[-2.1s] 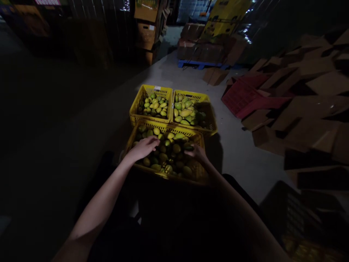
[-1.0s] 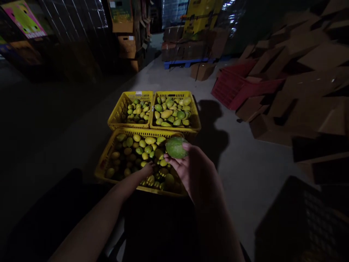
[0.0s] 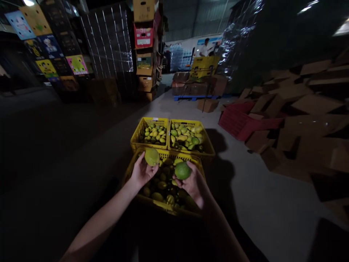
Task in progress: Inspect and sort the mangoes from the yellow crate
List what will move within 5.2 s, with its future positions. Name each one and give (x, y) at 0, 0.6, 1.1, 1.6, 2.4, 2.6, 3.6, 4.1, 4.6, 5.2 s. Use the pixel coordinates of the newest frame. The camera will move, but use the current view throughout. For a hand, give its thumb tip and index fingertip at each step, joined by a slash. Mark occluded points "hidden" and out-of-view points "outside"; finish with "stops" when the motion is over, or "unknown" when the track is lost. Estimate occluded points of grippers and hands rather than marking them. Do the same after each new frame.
green mango: (183, 171) (173, 168) (175, 161) (173, 161) (171, 161) (171, 161) (167, 158) (161, 159) (155, 160) (147, 165)
large yellow-green mango: (152, 156) (153, 159) (161, 160) (165, 171) (156, 162) (156, 164) (155, 166) (155, 169) (163, 169) (162, 168)
left hand: (146, 153)/(154, 154) (147, 154)/(155, 152) (158, 156)/(161, 157) (167, 167)/(171, 166) (150, 154)/(160, 157) (150, 154)/(161, 158) (151, 157)/(156, 157) (152, 158)/(155, 160) (153, 157)/(158, 155) (144, 152)/(152, 155)
right hand: (185, 160)/(180, 166) (176, 157)/(168, 164) (176, 155)/(170, 160) unknown

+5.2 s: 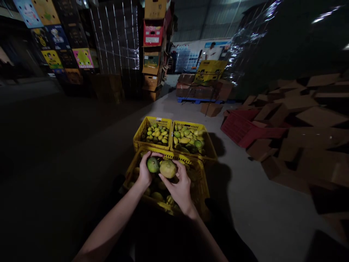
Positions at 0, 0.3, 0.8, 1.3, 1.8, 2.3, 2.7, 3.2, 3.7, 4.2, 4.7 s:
green mango: (153, 164) (152, 165) (155, 162) (159, 159) (167, 159) (156, 157) (147, 160) (150, 165) (152, 158) (154, 157) (159, 156)
large yellow-green mango: (168, 169) (167, 170) (175, 169) (177, 170) (182, 165) (176, 164) (175, 172) (170, 174) (171, 167) (171, 167) (181, 162)
left hand: (151, 152)/(159, 155) (150, 151)/(159, 153) (151, 155)/(157, 154) (155, 153)/(166, 161) (170, 164)/(165, 154) (154, 153)/(159, 153) (146, 151)/(152, 155) (151, 153)/(157, 160) (149, 154)/(157, 154) (152, 151)/(156, 155) (164, 162)/(157, 150)
right hand: (162, 174)/(171, 160) (162, 177)/(170, 162) (177, 164)/(177, 160) (180, 163)/(174, 164) (176, 170)/(181, 160) (183, 166)/(182, 163) (180, 158)/(168, 164) (177, 158)/(166, 163) (178, 160)/(170, 159) (175, 161)/(172, 159) (173, 164)/(187, 156)

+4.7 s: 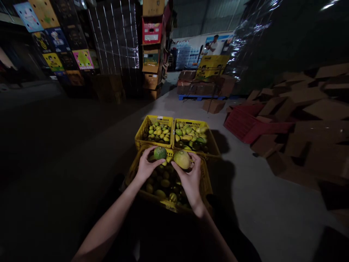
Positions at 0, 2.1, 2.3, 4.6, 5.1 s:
yellow mango: hidden hidden hidden (196, 172) (206, 172)
left hand: (165, 160)/(158, 148) (145, 175)/(142, 176) (144, 176)/(142, 175) (146, 182)/(143, 180) unknown

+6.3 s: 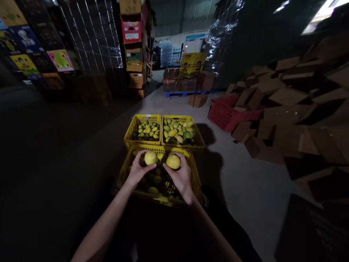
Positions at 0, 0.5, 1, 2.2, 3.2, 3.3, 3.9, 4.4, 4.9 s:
yellow mango: (173, 162) (172, 166) (165, 165) (159, 170) (159, 171) (159, 171) (148, 186) (148, 183) (163, 169)
yellow mango: (151, 158) (151, 159) (142, 164) (145, 169) (146, 170) (146, 170) (142, 169) (143, 170) (144, 167)
left hand: (157, 165)/(150, 152) (148, 154)/(153, 155) (141, 155)/(147, 154) (145, 157)/(151, 155) (145, 157)/(149, 156) (145, 157)/(149, 156) (142, 159)/(145, 160) (140, 162)/(144, 163) (138, 159)/(141, 158)
right hand: (166, 164)/(173, 155) (170, 158)/(168, 161) (166, 162)/(167, 161) (152, 172)/(157, 160) (149, 175)/(157, 161) (149, 176)/(156, 162) (142, 187)/(143, 177) (141, 186)/(143, 175) (167, 160)/(162, 165)

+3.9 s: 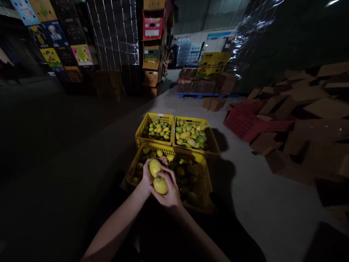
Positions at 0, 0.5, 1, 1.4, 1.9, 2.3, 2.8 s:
yellow mango: (160, 185) (160, 183) (177, 171) (176, 171) (178, 176) stops
left hand: (155, 158)/(158, 158) (153, 160)/(156, 162) (151, 157)/(153, 156) (152, 158)/(154, 155) (158, 156)/(161, 158) (160, 159)/(163, 164) (162, 161)/(166, 167)
right hand: (154, 185)/(156, 175) (153, 184)/(156, 174) (182, 162)/(176, 166) (184, 162)/(175, 164) (178, 164)/(177, 166) (176, 165)/(176, 169) (176, 165)/(174, 170)

